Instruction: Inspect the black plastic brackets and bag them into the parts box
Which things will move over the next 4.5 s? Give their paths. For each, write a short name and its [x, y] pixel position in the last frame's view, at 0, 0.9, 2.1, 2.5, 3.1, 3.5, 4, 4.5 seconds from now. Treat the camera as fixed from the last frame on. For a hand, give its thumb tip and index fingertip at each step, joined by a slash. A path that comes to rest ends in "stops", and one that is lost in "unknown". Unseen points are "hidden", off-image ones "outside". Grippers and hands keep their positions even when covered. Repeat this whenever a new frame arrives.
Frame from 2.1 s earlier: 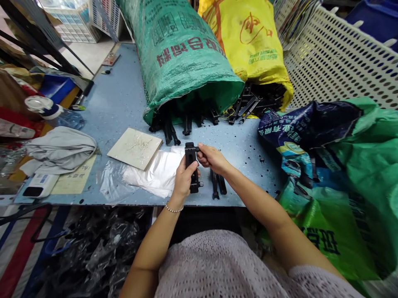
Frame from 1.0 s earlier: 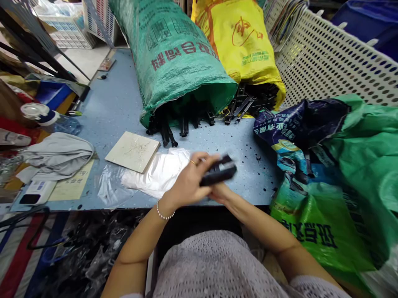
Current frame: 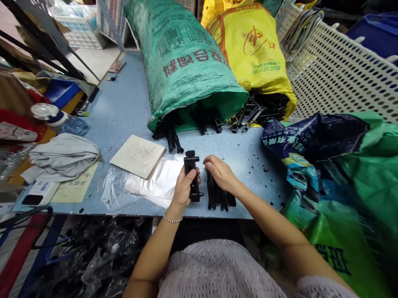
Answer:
black plastic bracket: [192, 175] [197, 175] [216, 183] stops
black plastic bracket: hidden hidden [192, 182] [201, 187] [214, 194] stops
black plastic bracket: hidden hidden hidden hidden [190, 164] [192, 180] [192, 188] [202, 213]
left hand: [194, 168]/[196, 166] [202, 190]/[201, 175] [194, 170]/[197, 172] unknown

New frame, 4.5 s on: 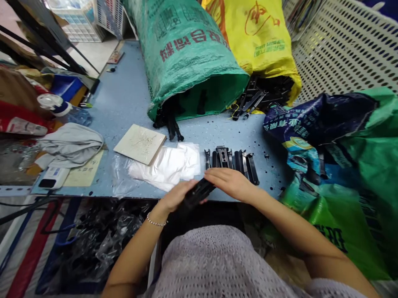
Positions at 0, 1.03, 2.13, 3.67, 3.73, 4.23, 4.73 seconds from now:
black plastic bracket: [211, 160] [211, 160] [204, 174] [149, 194] [150, 196] [93, 247] hidden
black plastic bracket: [199, 192] [173, 181] hidden hidden hidden hidden hidden
small clear plastic bag: hidden hidden hidden [162, 173] [164, 177] [122, 225] hidden
left hand: [194, 178]/[201, 185] [153, 174]/[152, 155] [109, 210]/[109, 213] [162, 198]/[163, 182] [168, 201]/[168, 184] [109, 234]/[112, 221] [119, 215]/[115, 222]
right hand: [216, 183]/[204, 177] [181, 184]/[181, 194] [210, 158]/[203, 161] [175, 182]/[173, 187] [174, 183]/[176, 186] [203, 182]/[194, 179] [217, 147]/[210, 148]

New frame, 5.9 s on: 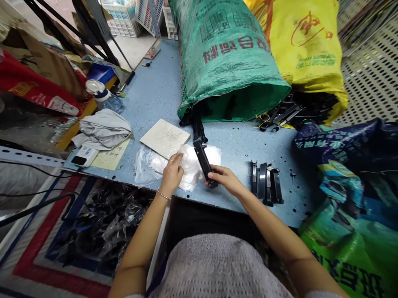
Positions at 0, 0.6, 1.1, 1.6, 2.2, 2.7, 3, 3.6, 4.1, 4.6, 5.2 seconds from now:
black plastic bracket: [259, 180] [259, 180] [259, 180] [246, 180] [201, 155] [203, 164] [199, 170] [152, 216] hidden hidden hidden
black plastic bracket: [273, 185] [273, 185] [273, 185] [273, 185] [273, 185] [273, 185] [273, 185] [273, 185] [274, 179] [222, 159] [198, 174]
black plastic bracket: [204, 162] [195, 176] [140, 216] hidden hidden hidden hidden hidden hidden hidden hidden
small clear plastic bag: [185, 162] [187, 168] [138, 211] hidden hidden hidden hidden hidden hidden hidden hidden
small clear plastic bag: hidden hidden hidden hidden [187, 170] [189, 162] [191, 162] [149, 208] hidden hidden hidden
small clear plastic bag: hidden hidden hidden hidden hidden hidden hidden hidden hidden [194, 164] [186, 161]
left hand: [179, 167]/[184, 154] [181, 177]/[185, 158] [136, 226]/[138, 214] [144, 193]/[138, 197] [189, 166]/[188, 168] [179, 167]/[185, 155] [188, 182]/[195, 165] [146, 215]/[148, 207] [141, 193]/[138, 199] [192, 163]/[190, 165] [179, 165]/[183, 150]
right hand: [207, 174]/[204, 169] [198, 172]/[193, 177] [235, 188]/[227, 185] [255, 172]/[248, 168] [204, 168]/[197, 168] [206, 179]/[204, 172] [202, 175]/[201, 167] [225, 197]/[217, 192] [269, 192]/[277, 192] [222, 170]/[215, 167] [207, 182]/[200, 176]

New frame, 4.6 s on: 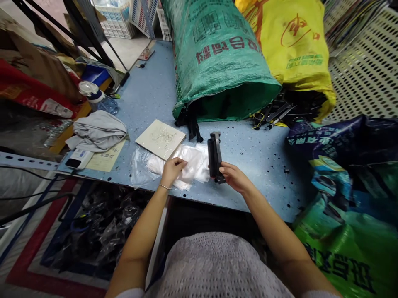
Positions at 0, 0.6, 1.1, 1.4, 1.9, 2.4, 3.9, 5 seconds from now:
black plastic bracket: [215, 157] [193, 172] [172, 176] hidden hidden hidden hidden hidden
black plastic bracket: hidden hidden hidden hidden hidden [189, 178] [248, 176] [248, 176]
black plastic bracket: hidden hidden hidden hidden hidden [200, 170] [207, 145] [227, 179]
small clear plastic bag: [190, 164] [182, 161] [171, 170] hidden hidden hidden hidden hidden
left hand: [188, 163]/[186, 165] [175, 165]/[178, 150] [189, 205]/[197, 188] [130, 213]/[133, 211] [132, 197]/[132, 198] [191, 161]/[195, 153] [208, 141]/[203, 135] [212, 154]/[211, 150]
right hand: [217, 169]/[210, 166] [202, 181]/[196, 175] [187, 194]/[184, 181] [197, 184]/[193, 180] [191, 129]/[198, 122] [207, 170]/[201, 179] [217, 157]/[213, 155] [208, 113]/[207, 115]

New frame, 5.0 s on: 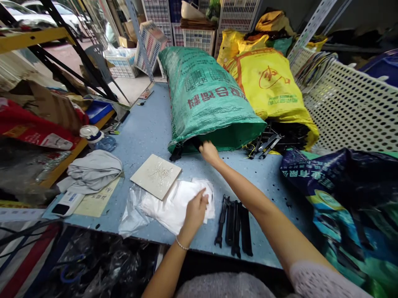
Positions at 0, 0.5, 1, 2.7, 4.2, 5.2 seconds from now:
black plastic bracket: hidden [204, 204] [199, 201] [243, 232] stops
black plastic bracket: hidden hidden hidden [209, 203] [227, 232] [227, 232]
black plastic bracket: hidden hidden hidden hidden [189, 170] [254, 290]
left hand: [208, 193]/[207, 186] [207, 194]/[207, 184] [195, 190]/[200, 188] [208, 199]/[208, 196] [185, 182]/[189, 179] [230, 268]/[233, 252]
right hand: [202, 148]/[202, 149] [206, 177]/[208, 181] [209, 214]/[214, 220] [217, 190]/[218, 206] [197, 180]/[199, 186] [216, 232]/[218, 248]

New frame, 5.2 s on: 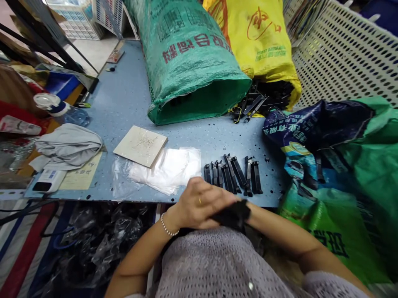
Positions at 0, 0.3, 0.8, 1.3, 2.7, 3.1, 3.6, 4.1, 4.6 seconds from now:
black plastic bracket: [211, 174] [211, 174] [211, 174] [211, 174] [211, 174] [211, 174] [209, 184] [200, 162] [171, 157]
black plastic bracket: [230, 215] [202, 177] [192, 175] [215, 165] [174, 171] [170, 177] hidden hidden hidden
small clear plastic bag: hidden hidden hidden [181, 169] [159, 168] [163, 171] hidden hidden hidden
small clear plastic bag: hidden hidden hidden hidden hidden hidden hidden [176, 170] [163, 163]
left hand: [211, 205]/[214, 194] [203, 211]/[203, 193] [198, 184]/[188, 173] [182, 172]/[181, 167] [146, 177]/[155, 169] [156, 185]/[161, 168] [143, 229]/[146, 228] [175, 176]/[175, 178] [164, 171]/[166, 169]
right hand: [201, 184]/[203, 196] [214, 165]/[215, 171] [203, 195]/[200, 181] [216, 179]/[211, 174] [181, 176]/[173, 185] [177, 177]/[171, 187] [210, 183]/[201, 176] [210, 167]/[204, 161] [177, 166]/[176, 167]

